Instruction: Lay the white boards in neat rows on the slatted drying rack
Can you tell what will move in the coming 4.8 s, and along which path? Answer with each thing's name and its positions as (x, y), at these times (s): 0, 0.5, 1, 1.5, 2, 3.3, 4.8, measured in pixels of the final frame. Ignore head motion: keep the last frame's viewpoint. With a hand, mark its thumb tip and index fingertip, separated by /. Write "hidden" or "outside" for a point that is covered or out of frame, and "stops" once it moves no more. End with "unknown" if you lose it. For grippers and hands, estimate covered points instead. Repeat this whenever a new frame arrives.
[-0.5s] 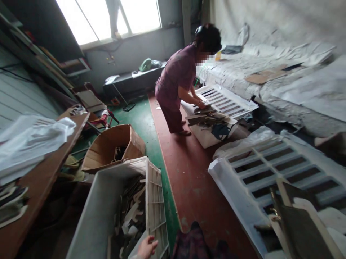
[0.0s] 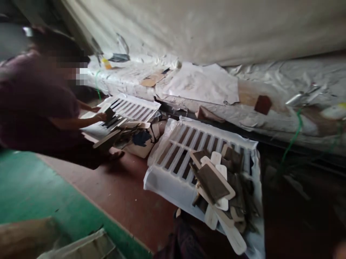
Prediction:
white board with olive fabric pocket: (212, 181) (211, 180) (201, 171) (189, 148) (180, 131) stops

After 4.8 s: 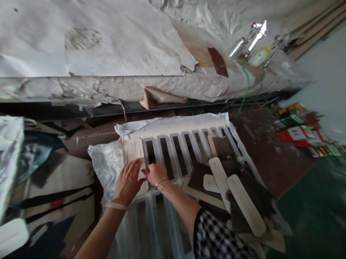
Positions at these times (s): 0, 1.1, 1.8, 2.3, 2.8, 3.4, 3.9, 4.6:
white board with olive fabric pocket: (246, 205) (256, 218) (212, 186) (175, 160) (165, 167) (158, 157) (153, 163) (151, 164)
left hand: (141, 176)/(142, 162) (145, 174)/(143, 163) (145, 177)/(147, 161) (147, 181)/(146, 160) (150, 181)/(146, 160) (149, 175)/(146, 160) (141, 169)/(145, 158) (141, 170)/(148, 158)
right hand: (141, 170)/(148, 172) (255, 214)/(250, 199) unknown

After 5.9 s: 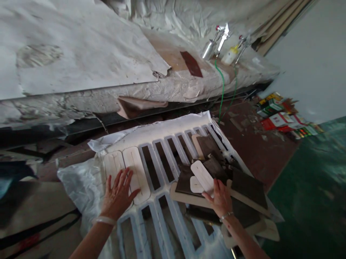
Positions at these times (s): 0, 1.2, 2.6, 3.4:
white board with olive fabric pocket: (205, 180) (163, 169) (150, 167) (149, 167)
left hand: (137, 187)/(133, 171) (147, 183)/(145, 171) (142, 177)/(143, 168) (148, 178)/(150, 166)
right hand: (206, 188)/(212, 177) (169, 160)/(154, 169) (153, 160)/(141, 163) (154, 165)/(153, 156)

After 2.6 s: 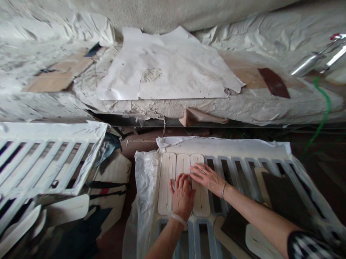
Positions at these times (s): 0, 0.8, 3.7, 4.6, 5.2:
white board with olive fabric pocket: (265, 243) (265, 243) hidden (220, 185) (218, 188)
left hand: (189, 190)/(192, 181) (194, 194)/(199, 182) (203, 198)/(204, 185) (212, 191)/(210, 180) (210, 189)/(211, 177)
right hand: (203, 177)/(191, 175) (203, 183)/(203, 173) unknown

